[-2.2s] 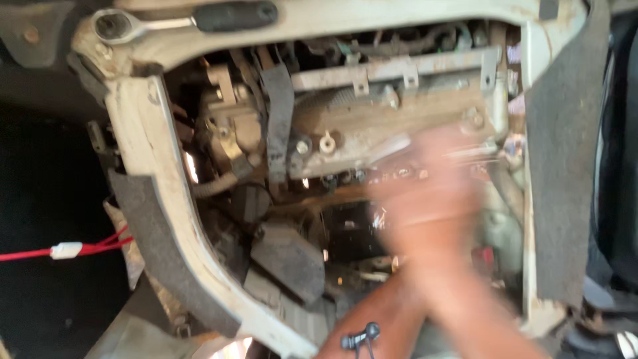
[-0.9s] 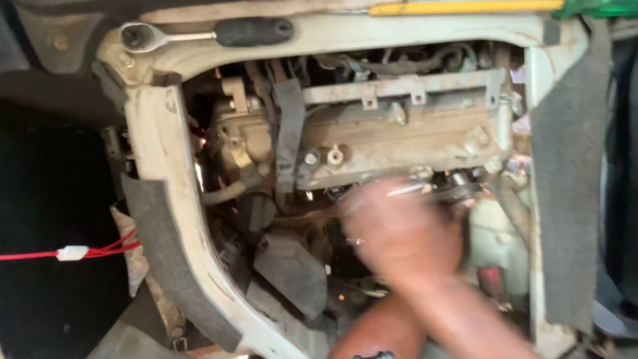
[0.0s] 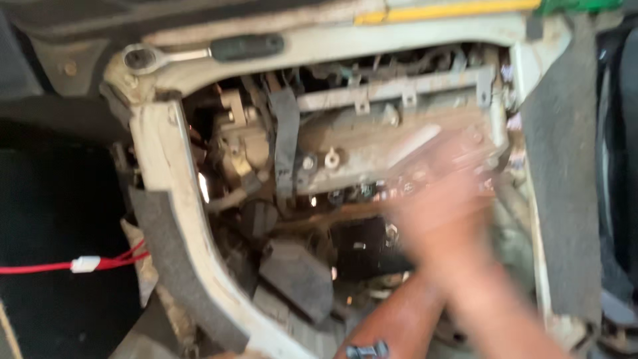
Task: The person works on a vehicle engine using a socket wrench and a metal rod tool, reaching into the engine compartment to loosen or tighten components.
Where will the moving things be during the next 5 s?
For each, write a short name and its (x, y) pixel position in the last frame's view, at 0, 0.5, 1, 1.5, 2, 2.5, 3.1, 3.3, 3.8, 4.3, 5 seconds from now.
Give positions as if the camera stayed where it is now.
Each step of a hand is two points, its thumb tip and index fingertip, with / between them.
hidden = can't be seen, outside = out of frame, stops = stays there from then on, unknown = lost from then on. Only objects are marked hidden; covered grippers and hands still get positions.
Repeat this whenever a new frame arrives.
silver socket wrench with knurled handle: (421, 146) (538, 134) (413, 176) (422, 174) (558, 112) (414, 178) (393, 185) (386, 185) (397, 186) (455, 181) (357, 198)
long metal socket extension: (451, 173) (451, 176) (453, 173) (452, 168) (458, 174) (461, 174) (459, 172) (458, 171) (447, 171) (457, 174) (469, 164)
left hand: (466, 187)/(446, 173) (469, 192)/(449, 181) (469, 183)/(449, 170) (461, 189)/(438, 196) (477, 196)/(447, 186) (458, 194)/(435, 196) (455, 184)/(437, 190) (448, 178)/(436, 179) (457, 179)/(447, 181) (496, 202)/(488, 189) (337, 212)/(318, 198)
right hand: (386, 190)/(393, 167) (412, 172)/(438, 153) (386, 194)/(406, 174) (383, 196)/(398, 178) (434, 155)/(456, 141) (388, 196)/(424, 159) (418, 213)/(428, 195) (481, 184)/(484, 179) (455, 163)/(447, 164) (465, 160)/(452, 164) (482, 159)/(471, 161)

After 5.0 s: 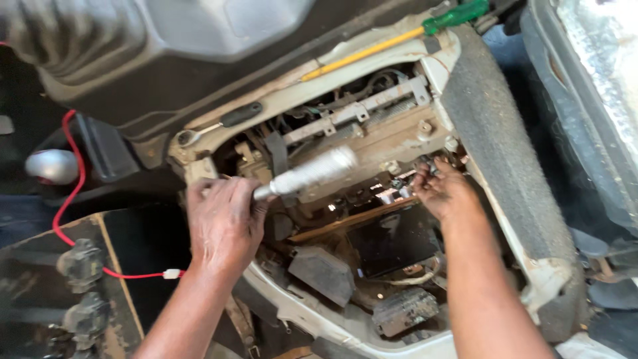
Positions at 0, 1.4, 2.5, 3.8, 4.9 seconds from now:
silver socket wrench with knurled handle: (279, 186) (268, 170) stops
left hand: (270, 195)/(258, 189) (243, 183)/(232, 171) (241, 187)/(230, 175) (242, 185)/(231, 175) (242, 182)/(231, 175)
right hand: (437, 159)/(431, 163) (433, 161)/(433, 162) (422, 165)/(422, 162) (421, 165)/(427, 160) (431, 166)/(424, 169)

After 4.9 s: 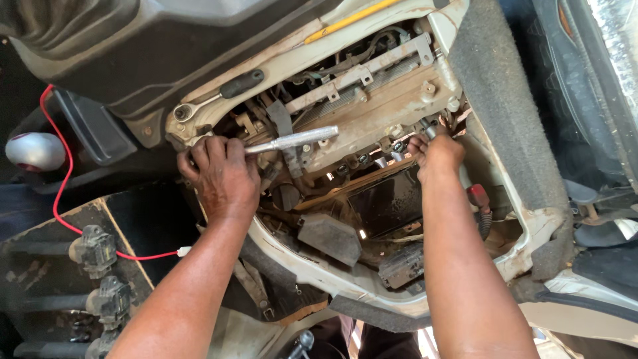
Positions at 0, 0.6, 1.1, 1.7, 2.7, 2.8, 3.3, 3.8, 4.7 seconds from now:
right hand: (438, 127)/(431, 132) (442, 126)/(435, 127) (433, 127)/(440, 117) (439, 126)/(436, 128) (437, 128)/(442, 129) (439, 128)/(438, 130) (438, 124)/(441, 122) stops

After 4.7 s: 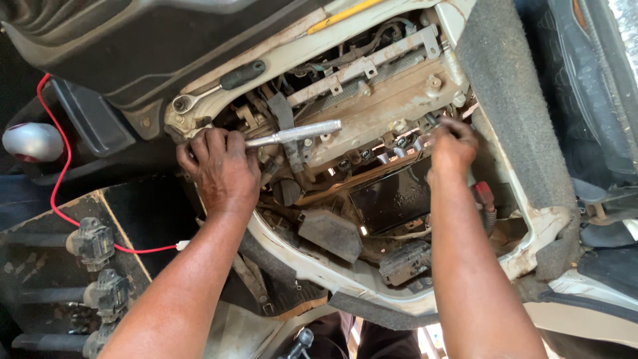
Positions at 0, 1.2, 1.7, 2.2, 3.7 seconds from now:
silver socket wrench with knurled handle: (280, 137) (279, 137) (278, 138) (256, 151) (197, 207)
long metal socket extension: (434, 122) (435, 123) (430, 126) (431, 144) hidden
left hand: (252, 150)/(241, 141) (249, 153)/(238, 143) (250, 150)/(237, 144) (232, 175)/(216, 163) (218, 238)/(212, 234)
right hand: (444, 123)/(445, 120) (448, 122)/(446, 120) (445, 124)/(444, 129) (460, 162)/(446, 160) (250, 271)/(256, 245)

